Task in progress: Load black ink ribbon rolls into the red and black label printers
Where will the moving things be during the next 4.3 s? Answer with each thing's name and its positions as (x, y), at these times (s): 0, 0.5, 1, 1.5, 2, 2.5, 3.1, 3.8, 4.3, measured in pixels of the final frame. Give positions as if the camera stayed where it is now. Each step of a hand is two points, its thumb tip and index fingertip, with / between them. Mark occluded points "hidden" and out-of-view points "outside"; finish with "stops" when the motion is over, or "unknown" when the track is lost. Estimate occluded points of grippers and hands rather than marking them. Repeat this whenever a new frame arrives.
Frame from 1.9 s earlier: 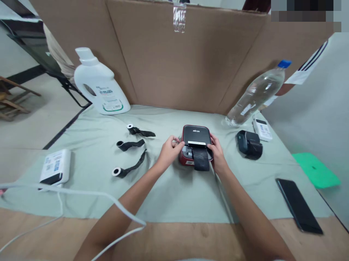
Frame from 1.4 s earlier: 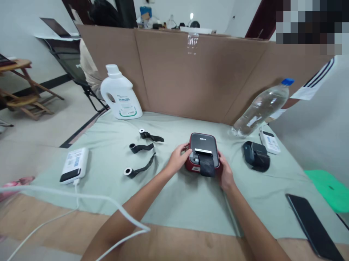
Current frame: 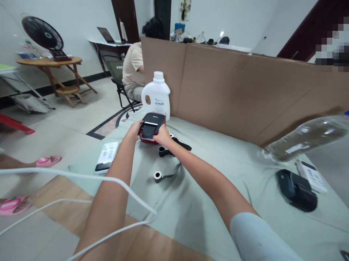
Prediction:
small black label printer: (296, 190) (296, 190) (284, 183) (225, 172) (226, 179) (224, 179) (224, 179) (226, 179) (226, 176)
left hand: (145, 122)/(144, 123) (140, 117)/(138, 108) (225, 167)/(230, 165) (212, 175)/(220, 168) (208, 176)/(217, 171) (205, 179)/(216, 171) (205, 179)/(215, 171) (218, 176)/(217, 169) (220, 177)/(216, 168)
right hand: (151, 136)/(157, 126) (239, 158)/(246, 150) (272, 182)/(295, 180) (218, 177)/(237, 166) (241, 176)/(233, 167) (240, 177)/(231, 169) (239, 178)/(231, 171) (241, 177)/(236, 167) (233, 163)/(233, 162)

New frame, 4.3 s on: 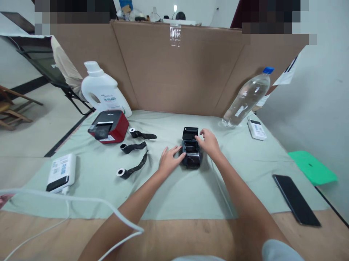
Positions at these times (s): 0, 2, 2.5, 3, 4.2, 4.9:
black ink ribbon roll: (136, 133) (136, 133) (136, 131) (146, 127) (190, 146) hidden
right hand: (195, 137)/(196, 137) (128, 151)/(120, 155) (127, 134)/(123, 128) (143, 127)/(147, 121) (195, 145)/(193, 141) (195, 143)/(194, 140)

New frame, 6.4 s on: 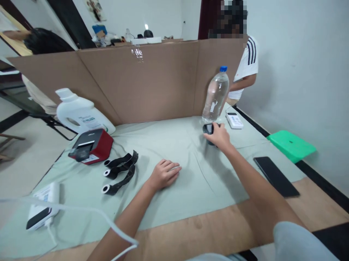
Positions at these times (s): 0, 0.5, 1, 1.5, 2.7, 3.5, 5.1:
red and black label printer: (92, 146) (92, 146) (91, 146) (111, 128) (168, 146) stops
small black label printer: (210, 133) (218, 133) stops
left hand: (177, 173)/(181, 169) (111, 156)/(115, 152) (75, 150)/(80, 150) (93, 126)/(94, 123) (156, 149)/(156, 148) (157, 148)/(153, 154) (155, 150)/(155, 158)
right hand: (203, 134)/(211, 125) (184, 131)/(189, 125) (91, 160)/(104, 140) (108, 141)/(118, 122) unknown

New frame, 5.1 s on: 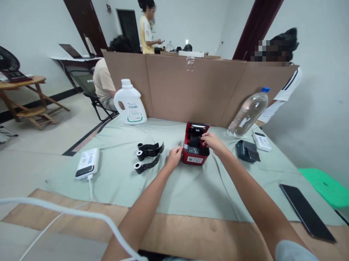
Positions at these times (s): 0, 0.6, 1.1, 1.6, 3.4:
black ink ribbon roll: (195, 141) (195, 141) (195, 141) (195, 141) (175, 136)
left hand: (183, 147)/(180, 154) (182, 147)/(179, 154) (182, 147)/(179, 153) (182, 147)/(179, 154) (183, 144)/(184, 148)

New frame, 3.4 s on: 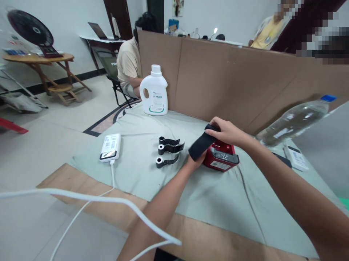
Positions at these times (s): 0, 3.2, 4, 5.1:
red and black label printer: (221, 154) (228, 152) (226, 149) (229, 148)
black ink ribbon roll: (164, 149) (221, 143) (220, 151) (224, 158)
black ink ribbon roll: (206, 138) (162, 132) stops
left hand: (206, 146)/(207, 150) (203, 140)/(204, 150) (225, 161)/(214, 147) (225, 161)/(221, 160)
right hand: (206, 131)/(210, 129) (232, 141)/(229, 137) (224, 143)/(220, 141) (243, 128)/(237, 134)

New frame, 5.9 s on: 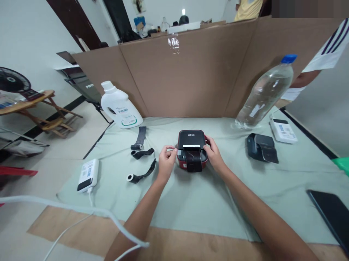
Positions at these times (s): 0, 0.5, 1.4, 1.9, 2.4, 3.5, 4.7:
black ink ribbon roll: (138, 144) (138, 144) (138, 144) (138, 142) (120, 149) (104, 176) (122, 173)
right hand: (204, 145)/(202, 135) (203, 146)/(202, 134) (204, 145)/(203, 137) (207, 144)/(204, 138) (206, 144)/(204, 138) (206, 144)/(203, 140) (192, 160)/(197, 139)

